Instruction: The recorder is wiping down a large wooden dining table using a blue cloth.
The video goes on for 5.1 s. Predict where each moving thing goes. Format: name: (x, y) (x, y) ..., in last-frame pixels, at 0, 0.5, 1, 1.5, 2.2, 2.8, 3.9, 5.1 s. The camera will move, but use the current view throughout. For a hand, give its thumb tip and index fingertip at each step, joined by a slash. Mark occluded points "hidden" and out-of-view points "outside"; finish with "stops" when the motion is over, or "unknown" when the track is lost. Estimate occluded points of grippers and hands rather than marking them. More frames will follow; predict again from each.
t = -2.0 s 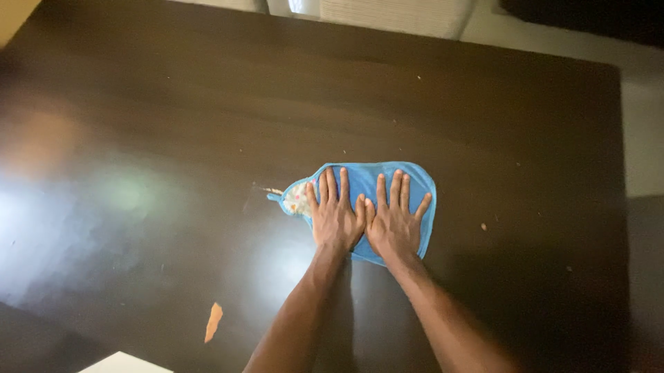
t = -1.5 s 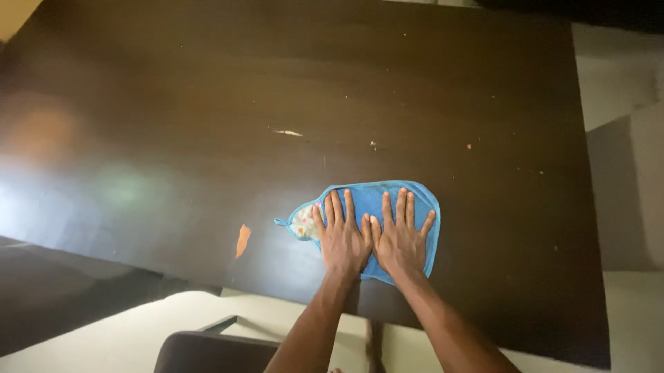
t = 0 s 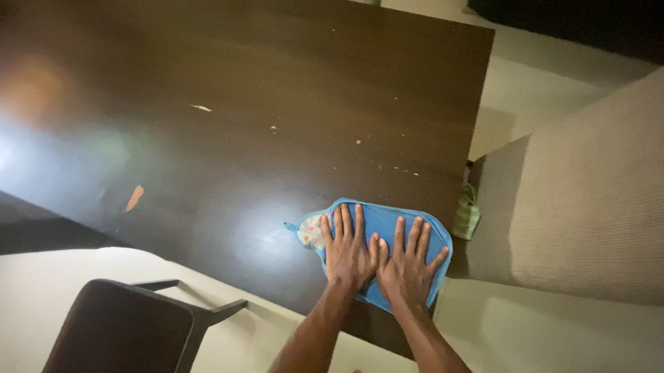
blue cloth with patterned tip: (381, 251) (389, 224) (399, 190) (401, 173) (401, 178) (404, 229) (383, 302) (310, 268)
left hand: (376, 236)/(353, 205) (387, 208)/(369, 179) (399, 176)/(382, 146) (402, 161)/(389, 131) (403, 169)/(392, 140) (405, 220)/(391, 189) (387, 287)/(370, 251) (308, 254)/(298, 219)
right hand: (383, 243)/(405, 219) (391, 215)/(415, 195) (403, 182)/(427, 164) (406, 166)/(433, 150) (407, 173)/(432, 156) (410, 222)/(434, 202) (394, 293)/(419, 274) (319, 257)/(348, 241)

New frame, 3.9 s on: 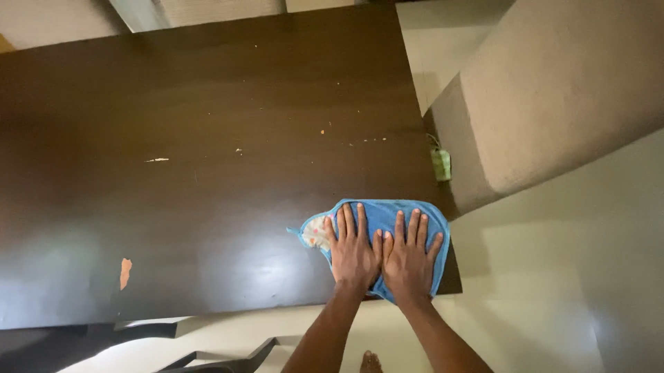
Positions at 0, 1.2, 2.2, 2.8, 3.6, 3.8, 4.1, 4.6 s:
blue cloth with patterned tip: (381, 246) (306, 239) (238, 177) (224, 134) (205, 116) (204, 135) (208, 174) (231, 253)
left hand: (380, 231)/(355, 205) (299, 225)/(281, 198) (228, 167)/(205, 149) (214, 121)/(191, 105) (197, 111)/(172, 99) (196, 128)/(169, 117) (197, 166)/(168, 155) (219, 248)/(191, 237)
right hand: (388, 236)/(404, 212) (311, 228)/(333, 205) (239, 170)/(254, 147) (224, 127)/(239, 105) (205, 109)/(213, 84) (206, 129)/(211, 103) (210, 167)/(214, 140) (235, 243)/(241, 214)

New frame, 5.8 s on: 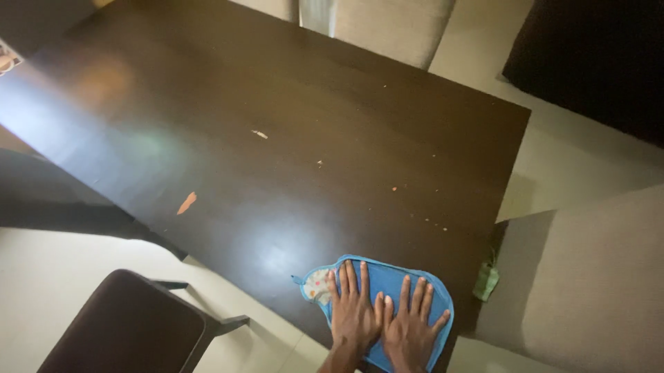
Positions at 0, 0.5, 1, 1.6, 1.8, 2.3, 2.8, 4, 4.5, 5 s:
blue cloth with patterned tip: (384, 310) (394, 270) (389, 237) (359, 214) (327, 199) (250, 205) (225, 236) (239, 334) (188, 307) (156, 270)
left hand: (382, 295)/(357, 262) (394, 255)/(378, 221) (392, 225)/(385, 192) (359, 197)/(359, 170) (323, 184)/(320, 158) (239, 191)/(222, 172) (213, 224)/(184, 213) (220, 324)/(192, 300) (167, 297)/(146, 273) (136, 260)/(117, 239)
right hand: (388, 299)/(412, 279) (396, 264)/(423, 252) (393, 238)/(422, 230) (368, 210)/(398, 206) (335, 195)/(363, 186) (256, 197)/(276, 176) (229, 226)/(236, 199) (246, 327)/(266, 291) (192, 302)/(216, 267) (163, 266)/(187, 236)

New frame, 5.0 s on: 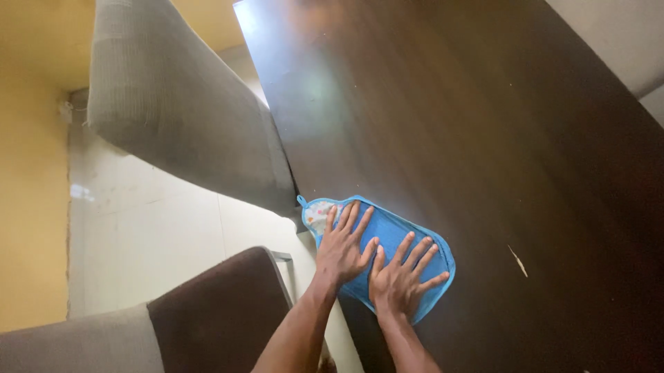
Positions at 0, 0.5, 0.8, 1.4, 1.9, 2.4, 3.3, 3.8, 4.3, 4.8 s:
blue cloth with patterned tip: (381, 255) (370, 200) (369, 178) (355, 145) (344, 88) (346, 78) (366, 147) (413, 223) (503, 275) outside
left hand: (376, 239)/(367, 206) (368, 186)/(359, 154) (365, 163)/(357, 133) (354, 131)/(345, 102) (341, 73)/(333, 46) (343, 62)/(334, 37) (364, 132)/(347, 107) (412, 207)/(395, 179) (507, 260)/(493, 224) (660, 363)/(661, 318)
right hand: (381, 250)/(415, 235) (370, 198)/(400, 184) (368, 175)/(398, 162) (357, 143)/(384, 128) (345, 86)/(369, 71) (349, 75)/(371, 61) (372, 143)/(388, 121) (419, 219)/(435, 196) (508, 275)/(533, 253) outside

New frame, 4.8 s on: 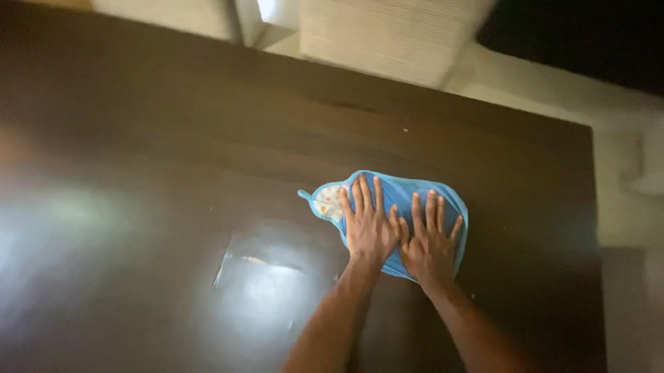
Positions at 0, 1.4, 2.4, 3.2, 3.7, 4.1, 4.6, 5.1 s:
blue cloth with patterned tip: (397, 223) (271, 204) (306, 213) (398, 255) (298, 266) (255, 260) (263, 278) (399, 293)
left hand: (395, 206)/(372, 178) (261, 194)/(239, 171) (296, 198)/(268, 179) (399, 240)/(399, 207) (296, 253)/(287, 219) (248, 236)/(238, 213) (256, 261)/(222, 243) (394, 273)/(366, 245)
right hand: (402, 223)/(417, 196) (273, 197)/(293, 169) (310, 207)/(317, 179) (398, 253)/(427, 243) (304, 266)/(329, 247) (253, 266)/(268, 235) (270, 276)/(277, 241) (403, 290)/(420, 259)

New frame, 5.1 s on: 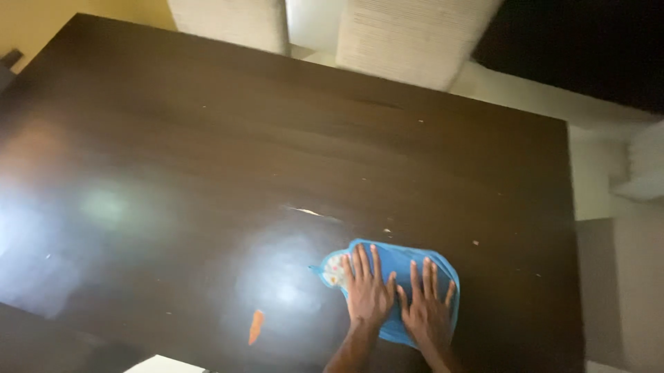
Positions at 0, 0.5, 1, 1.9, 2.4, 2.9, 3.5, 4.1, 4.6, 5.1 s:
blue cloth with patterned tip: (396, 291) (448, 310) (455, 280) (498, 269) (519, 277) (507, 272) (488, 301) outside (505, 370) (400, 266)
left hand: (393, 272)/(369, 245) (451, 293)/(430, 261) (455, 265)/(439, 231) (495, 251)/(467, 225) (523, 260)/(498, 228) (511, 254)/(491, 222) (488, 285)/(461, 253) outside/(512, 339) (514, 351)/(495, 304) (400, 247)/(387, 216)
right hand: (400, 289)/(417, 262) (446, 311)/(468, 291) (457, 279)/(480, 262) (498, 262)/(511, 235) (521, 275)/(541, 254) (516, 265)/(538, 251) (492, 296)/(505, 269) outside (504, 358)/(537, 345) (402, 260)/(429, 247)

